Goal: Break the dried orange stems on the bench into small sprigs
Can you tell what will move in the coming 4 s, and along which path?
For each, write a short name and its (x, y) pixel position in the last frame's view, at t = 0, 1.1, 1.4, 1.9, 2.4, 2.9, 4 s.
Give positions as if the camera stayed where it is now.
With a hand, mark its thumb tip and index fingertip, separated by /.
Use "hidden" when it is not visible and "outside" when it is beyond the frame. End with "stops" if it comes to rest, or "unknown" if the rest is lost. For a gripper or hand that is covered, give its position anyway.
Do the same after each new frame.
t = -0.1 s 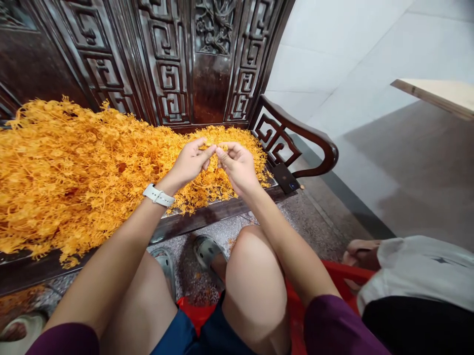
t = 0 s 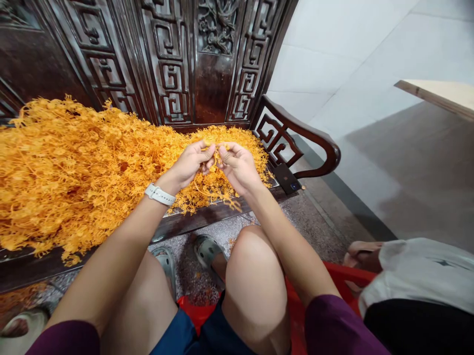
dried orange stem: (216, 153) (199, 142) (212, 151) (206, 161) hidden hidden hidden
branched dried orange stem: hidden hidden hidden hidden hidden (173, 179) (72, 120)
left hand: (221, 147)/(212, 151) (204, 141)/(202, 148) (212, 155)/(207, 164) (208, 167)/(204, 170) (179, 126)/(179, 132) (142, 112)/(140, 109) (112, 131)/(117, 117)
right hand: (216, 147)/(221, 148) (245, 133)/(235, 138) (211, 148)/(218, 142) (217, 163)/(209, 170) unknown

